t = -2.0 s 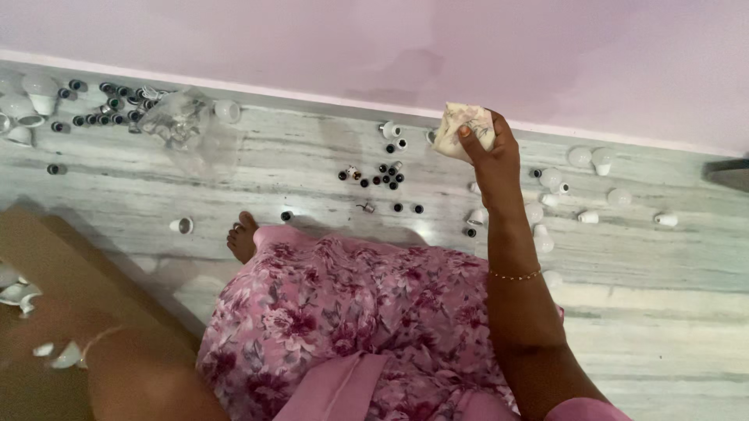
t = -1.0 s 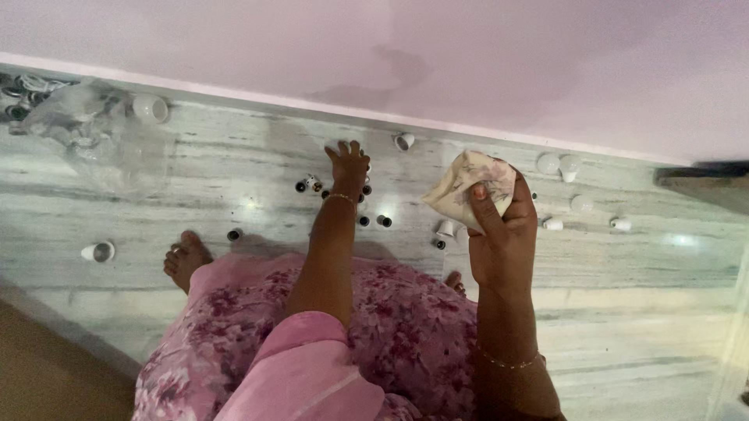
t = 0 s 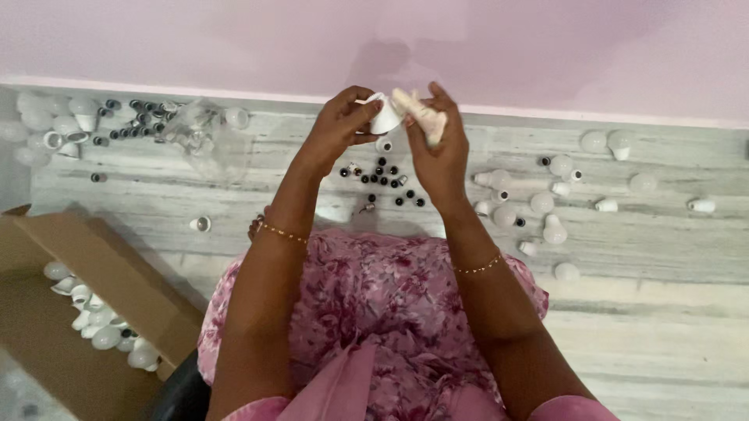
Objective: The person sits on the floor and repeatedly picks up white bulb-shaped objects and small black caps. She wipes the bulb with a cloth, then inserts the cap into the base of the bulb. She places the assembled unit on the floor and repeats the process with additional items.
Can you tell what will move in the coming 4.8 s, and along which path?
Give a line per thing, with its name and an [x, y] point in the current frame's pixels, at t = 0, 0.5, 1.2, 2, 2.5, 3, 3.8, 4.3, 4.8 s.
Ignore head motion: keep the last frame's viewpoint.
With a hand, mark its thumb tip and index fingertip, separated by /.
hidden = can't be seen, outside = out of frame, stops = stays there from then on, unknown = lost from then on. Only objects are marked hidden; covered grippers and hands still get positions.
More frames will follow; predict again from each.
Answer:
cream patterned cloth: [421, 116] [423, 114] [418, 130] [403, 130] [433, 122] [436, 114] [385, 127] [420, 127] [421, 130]
white plastic bulb housing: [382, 113] [367, 100] [357, 106] [341, 101] [377, 105] [367, 103] [346, 109] [380, 116] [379, 122]
left hand: [375, 103]/[378, 102] [400, 113]/[394, 108] [401, 116]/[395, 99] [388, 107]/[375, 102] [416, 128]/[400, 106] [401, 120]/[393, 102] [377, 118]/[382, 123] [400, 130]/[403, 126] [402, 134]/[401, 126]
right hand: [410, 117]/[428, 88] [411, 115]/[419, 98] [417, 114]/[409, 106] [399, 123]/[401, 108] [429, 111]/[423, 100] [443, 101]/[436, 93] [382, 140]/[390, 101] [392, 143]/[414, 104] [390, 149]/[403, 113]

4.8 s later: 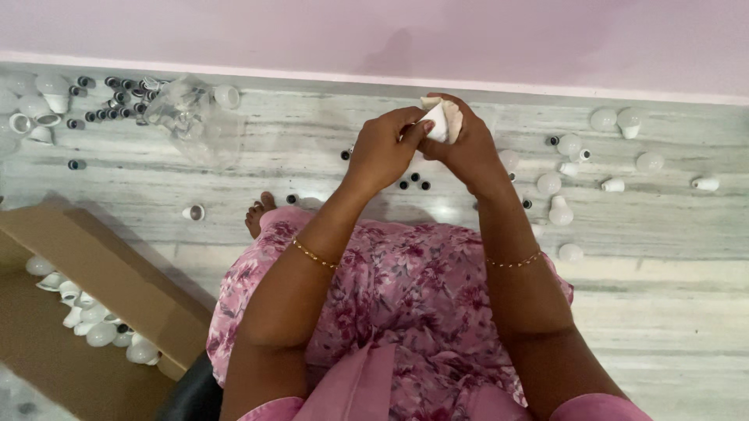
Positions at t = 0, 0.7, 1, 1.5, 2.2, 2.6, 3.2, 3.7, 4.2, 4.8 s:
cream patterned cloth: [449, 118] [447, 117] [431, 117] [455, 112] [450, 116] [438, 145] [443, 137] [443, 133] [467, 98] [445, 116]
white plastic bulb housing: [434, 123] [430, 120] [415, 113] [437, 112] [432, 115] [449, 103] [445, 85] [419, 83] [419, 110] [413, 130]
left hand: [430, 123]/[427, 114] [427, 117]/[429, 112] [423, 121]/[425, 109] [432, 116]/[438, 98] [428, 112]/[435, 109] [435, 112]/[444, 101] [433, 113]/[436, 97] [429, 108]/[418, 90] [445, 130]/[424, 83] [426, 114]/[414, 129]
right hand: [415, 139]/[428, 97] [414, 138]/[427, 96] [419, 135]/[435, 82] [422, 130]/[435, 86] [417, 132]/[425, 95] [437, 128]/[428, 111] [445, 114]/[433, 106] [444, 115]/[433, 109] [468, 92]/[472, 72] [425, 131]/[430, 89]

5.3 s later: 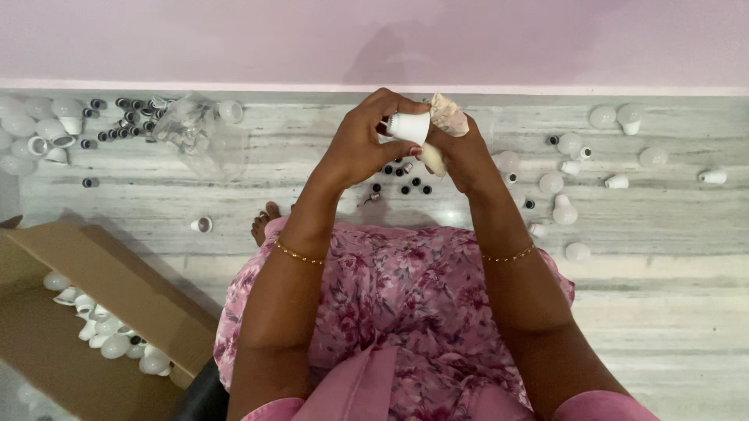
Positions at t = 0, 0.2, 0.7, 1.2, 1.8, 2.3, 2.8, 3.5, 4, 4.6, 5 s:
cream patterned cloth: [446, 124] [449, 115] [450, 118] [462, 116] [456, 118] [462, 118] [465, 116] [469, 111] [463, 114] [466, 110] [470, 100]
white plastic bulb housing: [408, 127] [408, 113] [411, 115] [423, 102] [415, 111] [422, 106] [431, 111] [430, 106] [425, 116] [415, 118] [402, 113]
left hand: [420, 149]/[425, 108] [421, 128]/[424, 97] [422, 119]/[419, 98] [413, 101]/[418, 93] [419, 114]/[419, 91] [417, 110]/[408, 82] [424, 126]/[425, 89] [429, 127]/[429, 84] [435, 143]/[432, 103] [424, 132]/[442, 101] [407, 101]/[402, 99]
right hand: [424, 126]/[421, 112] [424, 118]/[432, 97] [421, 120]/[430, 101] [434, 112]/[449, 90] [427, 118]/[439, 98] [431, 116]/[444, 98] [438, 112]/[444, 91] [441, 112]/[447, 91] [432, 117]/[439, 92] [444, 105]/[449, 91] [462, 102]/[479, 71]

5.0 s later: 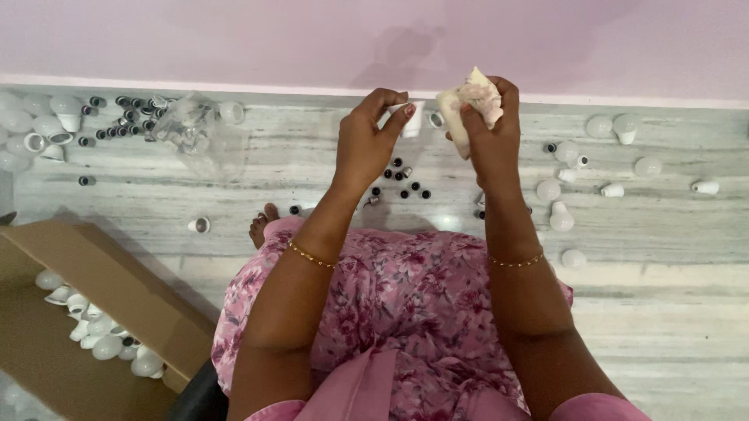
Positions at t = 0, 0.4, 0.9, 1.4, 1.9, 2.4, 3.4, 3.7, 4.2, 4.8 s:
cream patterned cloth: [473, 105] [421, 129] [417, 128] [447, 125] [446, 132] [429, 130] [407, 146] [387, 173] [486, 132] [458, 133]
white plastic bulb housing: [406, 117] [414, 118] [424, 120] [434, 122] [433, 125] [59, 191] hidden hidden hidden hidden
white plastic bulb housing: [391, 140] [391, 140] [391, 140] [391, 140] [391, 140] [391, 140] [383, 129] [381, 126] [390, 109] [433, 156]
left hand: [411, 105]/[406, 104] [415, 123]/[416, 121] [413, 122]/[414, 122] [419, 118]/[430, 99] [425, 123]/[427, 105] [32, 198]/[49, 179] [404, 142]/[399, 136] [395, 150]/[393, 135] [393, 121]/[395, 104] [430, 129]/[438, 106]
right hand: [465, 107]/[482, 77] [409, 147]/[436, 92] [402, 148]/[425, 98] [414, 137]/[428, 95] [411, 144]/[419, 101] [412, 136]/[421, 102] [414, 166]/[404, 123] [395, 179]/[377, 151] [484, 121]/[489, 113] [455, 131]/[463, 107]

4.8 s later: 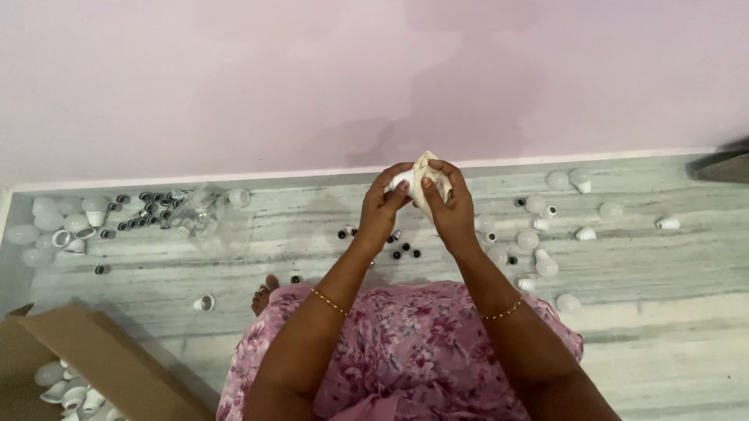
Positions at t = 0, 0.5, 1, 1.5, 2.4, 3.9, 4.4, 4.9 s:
white plastic bulb housing: [401, 182] [383, 184] [395, 172] [407, 167] [405, 174] [401, 169] [414, 176] [405, 156]
left hand: [406, 180]/[411, 164] [399, 174]/[393, 193] [408, 183]/[397, 172] [401, 179]/[401, 173] [407, 202]/[407, 177] [406, 194]/[401, 171] [405, 202]/[412, 188] [397, 173]/[400, 143]
right hand: [427, 181]/[431, 163] [401, 199]/[413, 175] [411, 191]/[411, 178] [413, 197]/[427, 178] [417, 199]/[420, 179] [410, 198]/[413, 176] [420, 188]/[409, 188] [430, 177]/[421, 170]

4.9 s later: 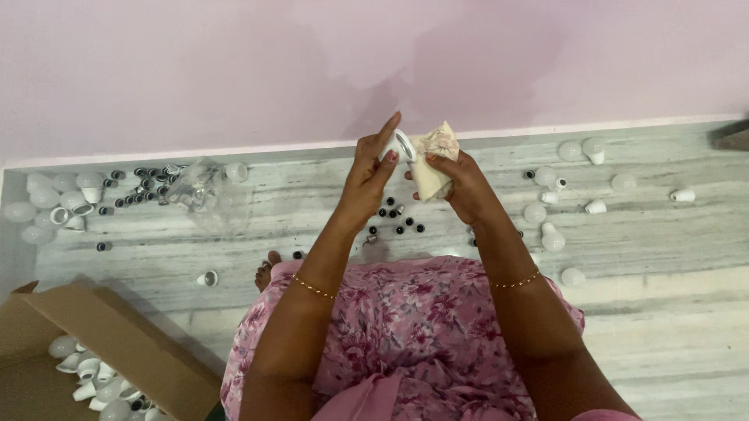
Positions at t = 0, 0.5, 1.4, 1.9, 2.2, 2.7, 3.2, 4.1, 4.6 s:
cream patterned cloth: [434, 157] [437, 153] [413, 167] [432, 167] [424, 170] [422, 169] [424, 170] [421, 170] [430, 175]
white plastic bulb housing: [398, 149] [401, 157] [416, 169] [423, 176] [417, 177] [408, 174] [410, 176] [407, 175] [417, 177]
left hand: [396, 152]/[399, 119] [396, 159]/[391, 151] [406, 177]/[409, 166] [415, 179]/[419, 169] [410, 179]/[414, 167] [409, 179]/[409, 157] [407, 183]/[409, 161] [413, 178]/[413, 170] [417, 181]/[420, 165]
right hand: [432, 156]/[423, 147] [436, 157]/[439, 130] [406, 187]/[421, 145] [413, 192]/[427, 149] [407, 189]/[422, 144] [401, 189]/[412, 143] [402, 189]/[414, 144] [404, 187]/[413, 143] [409, 192]/[412, 150]

